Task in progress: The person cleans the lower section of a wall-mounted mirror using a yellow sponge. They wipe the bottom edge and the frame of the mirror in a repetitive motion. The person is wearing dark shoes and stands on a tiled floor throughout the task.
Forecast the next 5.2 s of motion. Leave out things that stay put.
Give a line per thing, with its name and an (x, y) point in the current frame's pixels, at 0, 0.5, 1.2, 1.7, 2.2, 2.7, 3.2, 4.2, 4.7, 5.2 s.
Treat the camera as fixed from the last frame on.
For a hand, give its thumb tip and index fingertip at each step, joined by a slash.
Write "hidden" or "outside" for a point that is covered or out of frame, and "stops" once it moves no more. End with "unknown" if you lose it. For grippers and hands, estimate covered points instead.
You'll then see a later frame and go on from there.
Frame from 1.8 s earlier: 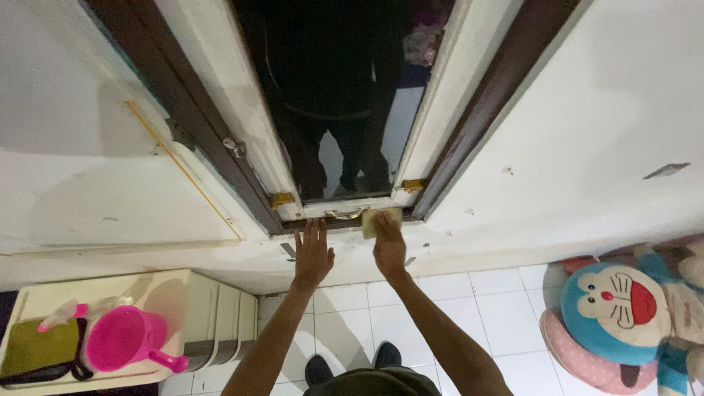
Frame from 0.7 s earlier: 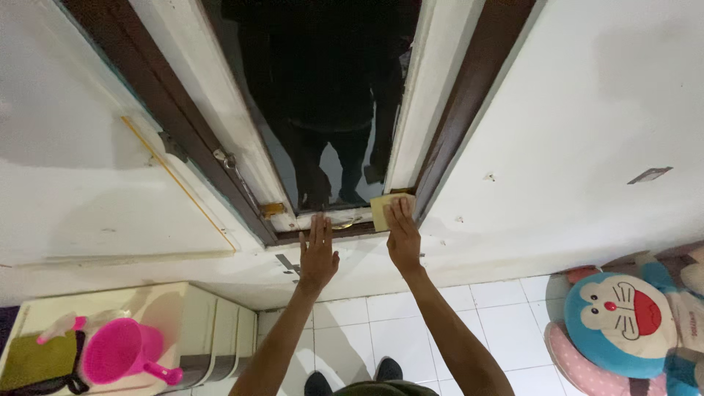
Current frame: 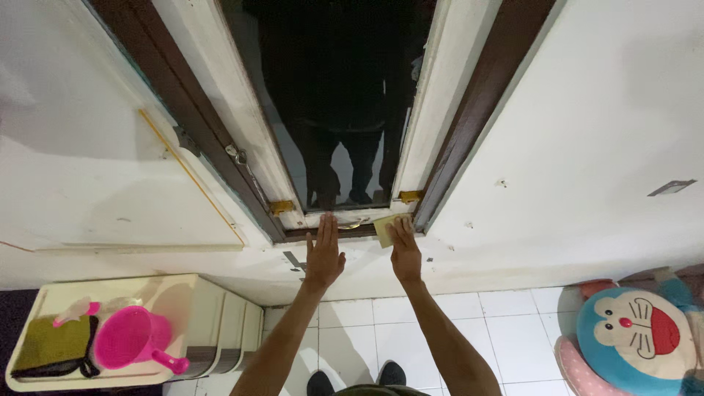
yellow sponge: (392, 230) (380, 219) (374, 226) (368, 227) (357, 237) (364, 237) (374, 236) (345, 223) (377, 225) (399, 217)
left hand: (344, 254)/(333, 218) (328, 248)/(321, 215) stops
right hand: (398, 241)/(389, 224) (387, 238)/(385, 216) (384, 238)/(375, 222) (378, 241)/(368, 221) (363, 246)/(352, 233) (375, 247)/(362, 232) (383, 252)/(376, 230) (355, 235)/(343, 216) (385, 238)/(375, 221) (410, 238)/(402, 210)

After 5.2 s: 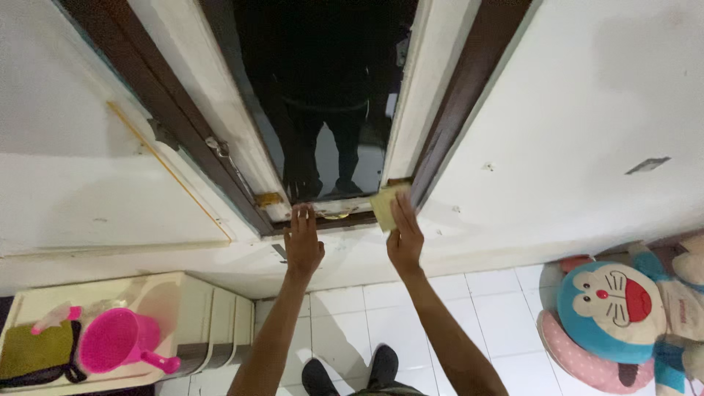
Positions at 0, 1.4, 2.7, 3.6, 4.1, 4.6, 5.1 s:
yellow sponge: (389, 206) (345, 211) (381, 210) (335, 223) (349, 226) (350, 218) (343, 217)
right hand: (401, 225)/(392, 198) (355, 227)/(348, 204) (389, 221)/(380, 202) (345, 234)/(332, 218) (362, 239)/(350, 218) (357, 235)/(357, 210) (353, 228)/(347, 207)

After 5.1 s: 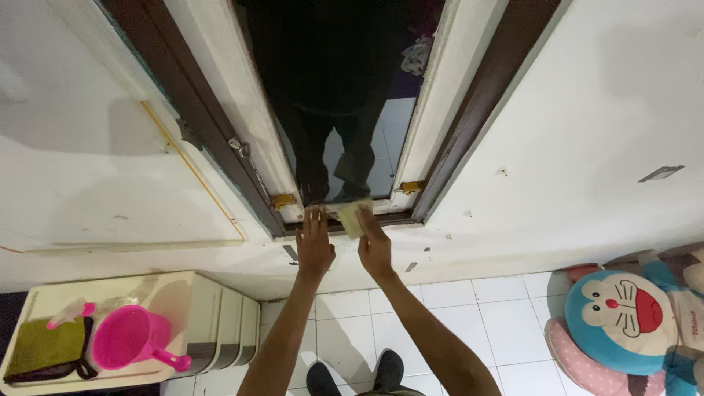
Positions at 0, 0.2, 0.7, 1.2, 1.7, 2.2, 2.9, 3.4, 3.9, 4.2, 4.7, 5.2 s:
yellow sponge: (354, 218) (345, 217) (375, 217) (363, 230) (393, 224) (345, 237) (351, 230) (394, 223) (347, 237) (381, 237) (411, 233) (396, 224)
left hand: (326, 244)/(322, 208) (328, 246)/(321, 210) (327, 246)/(321, 210) (327, 246)/(321, 210) (328, 245)/(322, 208) (330, 249)/(322, 213) (326, 246)/(324, 210) (325, 245)/(324, 209) (326, 260)/(317, 223) (322, 259)/(318, 223) (326, 260)/(317, 226) (330, 261)/(321, 224)
right hand: (364, 230)/(359, 208) (357, 227)/(344, 208) (383, 232)/(374, 212) (375, 240)/(363, 224) (397, 242)/(393, 219) (354, 248)/(342, 230) (358, 243)/(350, 223) (402, 239)/(396, 216) (356, 249)/(343, 233) (391, 249)/(380, 233) (418, 243)/(416, 224) (396, 240)/(394, 219)

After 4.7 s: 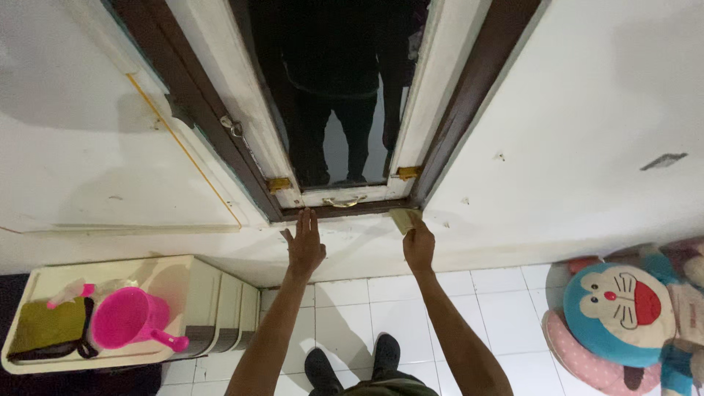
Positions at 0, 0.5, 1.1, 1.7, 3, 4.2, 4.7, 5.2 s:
yellow sponge: (405, 220) (390, 212) (341, 220) (388, 204) (373, 218) (350, 213) (366, 203) (363, 222)
left hand: (319, 246)/(311, 212) (324, 247)/(315, 210) (322, 247)/(315, 210) (324, 249)/(315, 212) (323, 247)/(316, 210) (323, 246)/(316, 208) (324, 247)/(316, 209) (339, 228)/(329, 204)
right hand: (412, 231)/(410, 211) (390, 227)/(388, 206) (355, 228)/(341, 211) (394, 215)/(393, 196) (384, 229)/(379, 210) (360, 229)/(351, 206) (370, 220)/(364, 193) (367, 227)/(363, 213)

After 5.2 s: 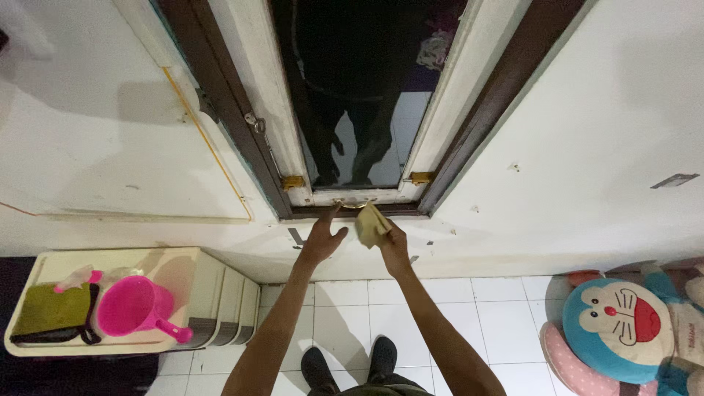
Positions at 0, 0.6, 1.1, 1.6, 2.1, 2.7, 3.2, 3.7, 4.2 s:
yellow sponge: (371, 225) (370, 237) (365, 238) (358, 219) (364, 242) (380, 214) (348, 211) (381, 207) (354, 215)
left hand: (346, 230)/(337, 206) (359, 234)/(355, 231) (357, 234)/(353, 228) (358, 232)/(353, 228) (358, 233)/(354, 208) (339, 230)/(331, 211) (336, 252)/(324, 215) (338, 249)/(324, 212) (332, 250)/(323, 212)
right hand: (374, 230)/(371, 216) (381, 238)/(380, 229) (374, 240)/(374, 230) (375, 226)/(373, 223) (367, 243)/(363, 226) (383, 215)/(381, 208) (355, 222)/(339, 199) (378, 223)/(378, 194) (361, 229)/(349, 206)

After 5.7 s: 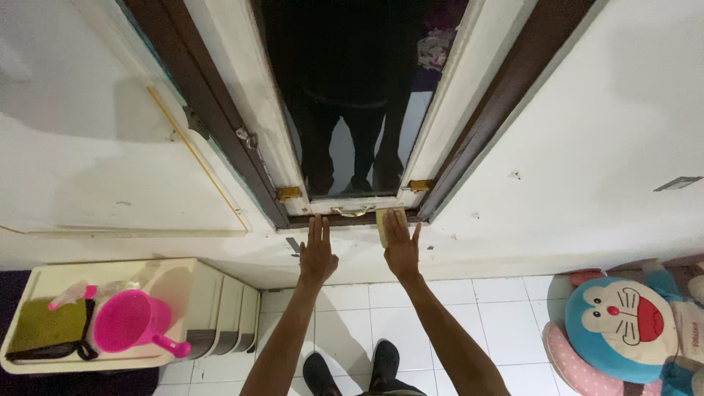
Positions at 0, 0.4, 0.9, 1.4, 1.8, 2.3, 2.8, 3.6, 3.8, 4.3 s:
yellow sponge: (389, 225) (353, 229) (399, 225) (372, 208) (383, 219) (411, 217) (400, 219) (370, 213) (333, 217) (380, 221)
right hand: (393, 246)/(387, 215) (357, 247)/(347, 219) (407, 241)/(398, 216) (377, 223)/(368, 194) (389, 235)/(380, 208) (413, 237)/(419, 208) (400, 239)/(398, 208) (369, 230)/(372, 201) (335, 236)/(329, 209) (384, 243)/(376, 214)

